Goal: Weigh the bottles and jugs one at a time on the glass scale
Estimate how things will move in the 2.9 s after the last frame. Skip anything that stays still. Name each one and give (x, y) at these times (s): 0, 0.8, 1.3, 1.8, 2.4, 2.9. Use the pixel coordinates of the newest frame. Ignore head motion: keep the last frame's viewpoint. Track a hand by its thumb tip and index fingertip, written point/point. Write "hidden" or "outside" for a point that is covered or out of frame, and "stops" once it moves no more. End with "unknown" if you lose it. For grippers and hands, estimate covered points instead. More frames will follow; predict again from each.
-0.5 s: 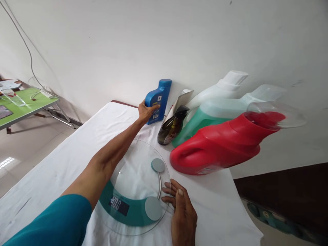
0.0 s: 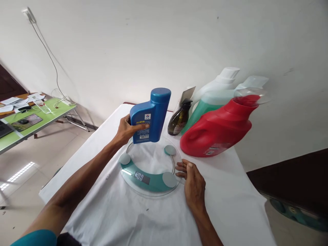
blue plastic oil bottle: (150, 119) (155, 136) stops
left hand: (149, 126)/(144, 118) (124, 129)/(133, 127) (125, 135)/(131, 135) stops

